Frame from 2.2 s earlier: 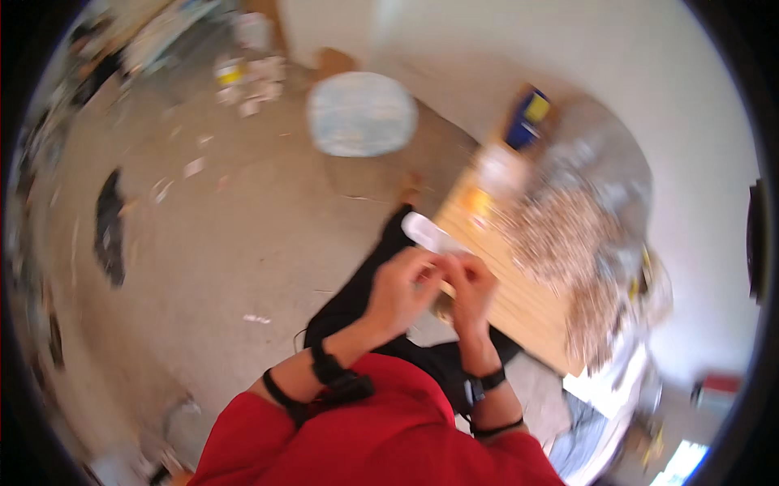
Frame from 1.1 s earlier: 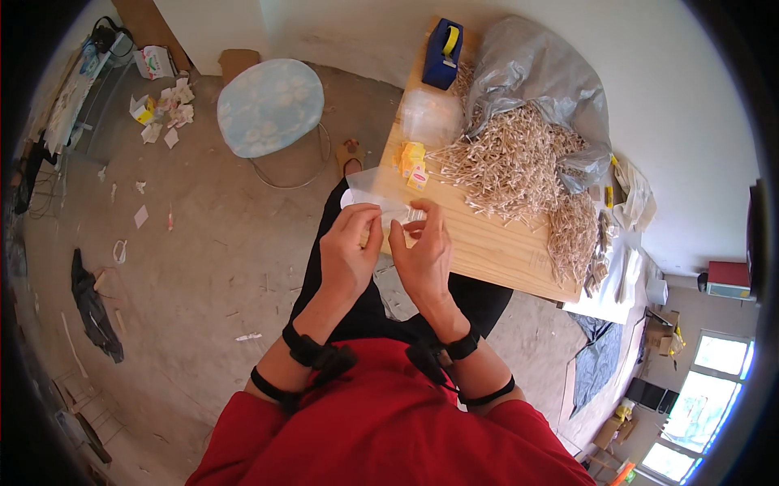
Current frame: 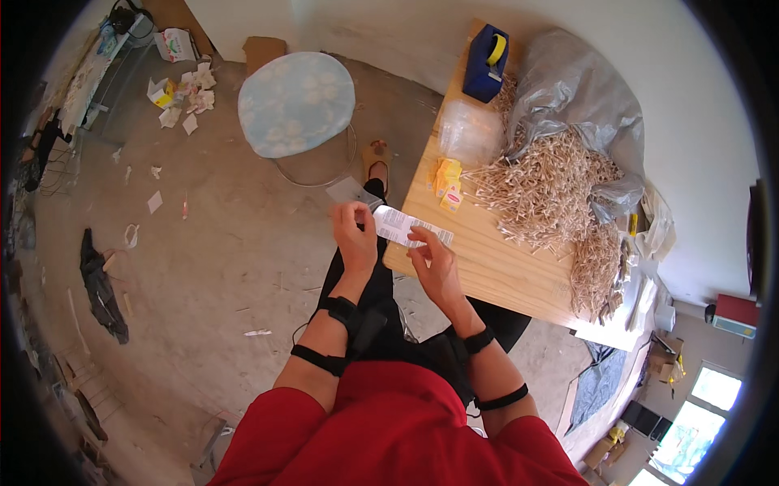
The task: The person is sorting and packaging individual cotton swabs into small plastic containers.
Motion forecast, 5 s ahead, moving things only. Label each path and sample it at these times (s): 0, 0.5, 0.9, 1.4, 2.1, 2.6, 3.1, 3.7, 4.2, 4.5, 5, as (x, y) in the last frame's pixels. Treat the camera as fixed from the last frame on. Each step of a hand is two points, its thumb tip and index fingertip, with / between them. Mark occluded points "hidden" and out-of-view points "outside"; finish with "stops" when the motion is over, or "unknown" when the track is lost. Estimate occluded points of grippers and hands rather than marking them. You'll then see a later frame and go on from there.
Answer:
small clear plastic bag: (352, 194) (350, 201) (363, 217) (383, 220) (391, 222) stops
small bunch of cotton swabs: hidden hidden hidden hidden hidden hidden (482, 237) (478, 241) (463, 261) stops
left hand: (366, 212)/(363, 208) (371, 225)/(370, 222) (353, 220)/(342, 213) (385, 226)/(387, 232) (408, 261)/(408, 257) (486, 235)/(491, 228) (465, 240)/(466, 237) (472, 224)/(469, 217) (453, 267)/(453, 262) (451, 266)/(461, 256) (454, 269)/(463, 259)
right hand: (413, 251)/(415, 229) (378, 203)/(381, 191) (379, 212)/(381, 206) (396, 202)/(399, 201) (512, 247)/(514, 244) (493, 263)/(496, 258) (489, 249)/(493, 245) (483, 258)/(487, 256) (490, 253)/(492, 252) (476, 267)/(478, 264) (482, 254)/(487, 250)

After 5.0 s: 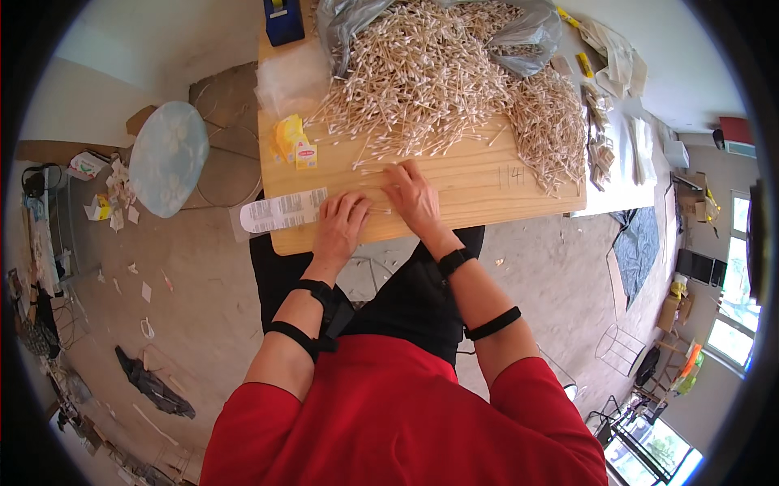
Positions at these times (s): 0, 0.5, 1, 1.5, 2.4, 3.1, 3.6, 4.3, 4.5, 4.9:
loose handful of cotton swabs: hidden hidden hidden hidden hidden (420, 124) (454, 77) (424, 104) (439, 93) (430, 57)
right hand: (387, 186)/(391, 178) (400, 175)/(405, 172) (379, 200)/(382, 197) (376, 178)/(380, 173) (387, 159)/(387, 157) (420, 148)/(436, 122) (434, 94)/(468, 89) (421, 97)/(433, 88) (422, 90)/(426, 84) (424, 67)/(428, 62)

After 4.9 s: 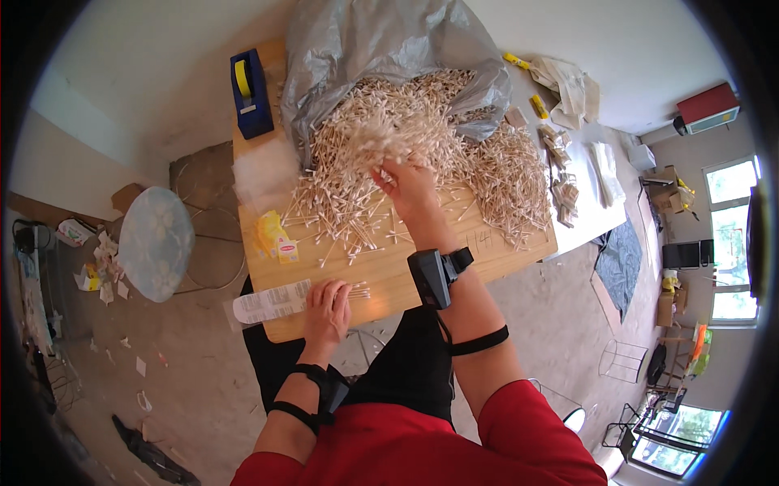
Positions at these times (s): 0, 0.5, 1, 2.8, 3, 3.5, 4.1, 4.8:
loose handful of cotton swabs: (389, 143) (370, 214) hidden hidden hidden hidden hidden hidden
right hand: (385, 156)/(388, 149) (376, 232)/(372, 230) (374, 244)/(370, 234) (371, 248)/(377, 246) (374, 261)/(376, 255) (376, 264)/(376, 259) (353, 260)/(357, 260) (389, 248)/(398, 245)

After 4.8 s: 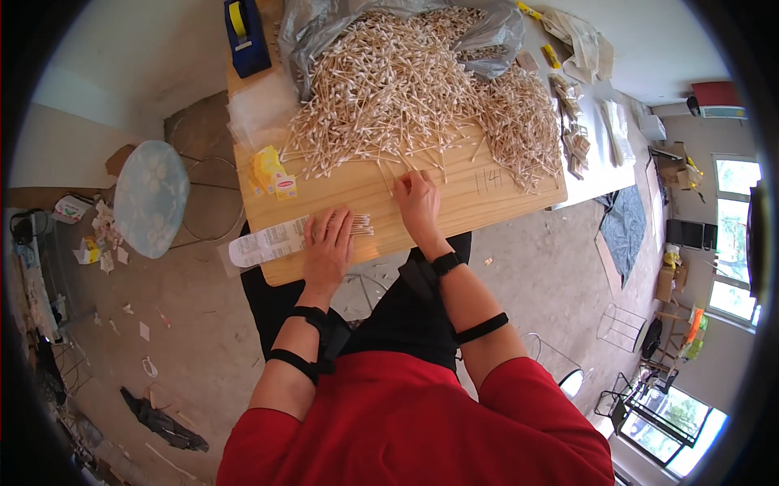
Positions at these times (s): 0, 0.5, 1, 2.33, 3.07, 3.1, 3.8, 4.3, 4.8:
small bunch of cotton swabs: (354, 225) (354, 225) (354, 225) (350, 223) (304, 231) (301, 232) (306, 229) (300, 230) (297, 233)
left hand: (348, 237)/(349, 213) (349, 238)/(348, 213) (348, 238)/(345, 211) (338, 212)/(320, 186) (297, 222)/(281, 200) (294, 223)/(278, 201) (300, 292)/(281, 265) (326, 268)/(294, 222) (310, 279)/(288, 230)
right hand: (393, 183)/(402, 180) (372, 187)/(369, 181) (390, 169)/(393, 165) (376, 204)/(372, 189) (324, 214)/(316, 202) (320, 216)/(312, 203) (309, 243)/(300, 211) (307, 243)/(301, 210) (312, 246)/(301, 218)

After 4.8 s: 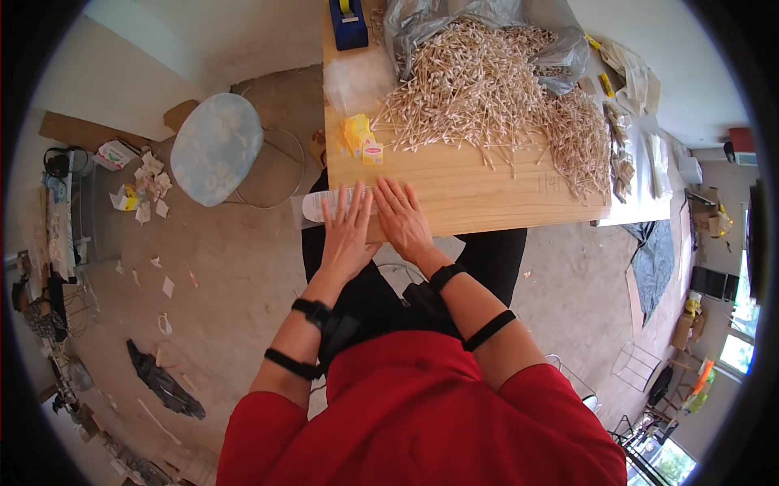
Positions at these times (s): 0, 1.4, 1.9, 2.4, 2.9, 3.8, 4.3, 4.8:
small bunch of cotton swabs: (372, 200) (366, 201) (359, 200) (357, 201) stops
left hand: (375, 248)/(366, 195) (335, 208)/(329, 212) (341, 208)/(334, 212) (344, 206)/(337, 210) (295, 214)/(300, 213) (324, 197)/(332, 203) (336, 214)/(334, 206) (338, 217)/(333, 207)
right hand: (383, 217)/(378, 188) (377, 218)/(368, 190) (368, 220)/(359, 192) unknown

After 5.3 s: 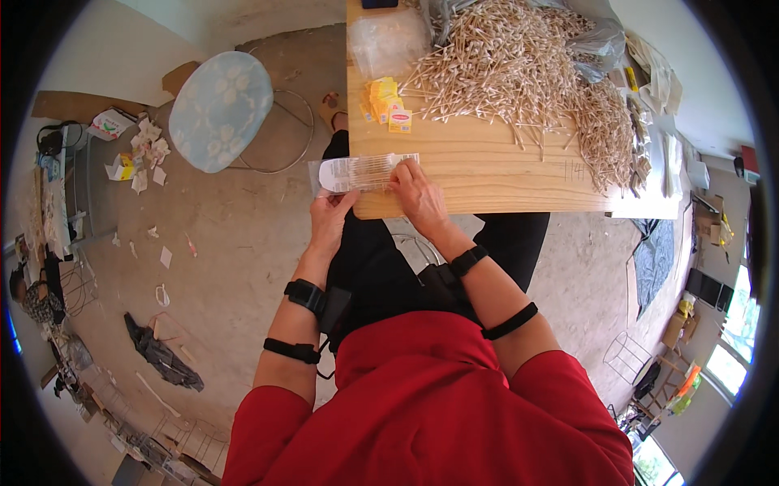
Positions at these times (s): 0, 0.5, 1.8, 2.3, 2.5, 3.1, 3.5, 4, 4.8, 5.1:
small yellow and pink label: (399, 120) (399, 120) (399, 120) (399, 120) (399, 120) (399, 120) (399, 120) (399, 113) (392, 176) (383, 169)
left hand: (356, 189)/(351, 178) (349, 182)/(350, 178) (344, 170)/(347, 169) (340, 164)/(345, 166) (338, 164)/(344, 166) (364, 211)/(337, 174) (379, 212)/(370, 165) (382, 206)/(376, 167) (356, 189)/(350, 181) (323, 182)/(305, 184)
right hand: (391, 184)/(396, 181) (407, 192)/(402, 184) (365, 195)/(372, 159) (385, 165)/(379, 143) (393, 161)/(390, 140) (374, 207)/(378, 170) (408, 156)/(414, 133) (395, 119)/(405, 111) (395, 181)/(398, 181) (390, 169)/(395, 160)

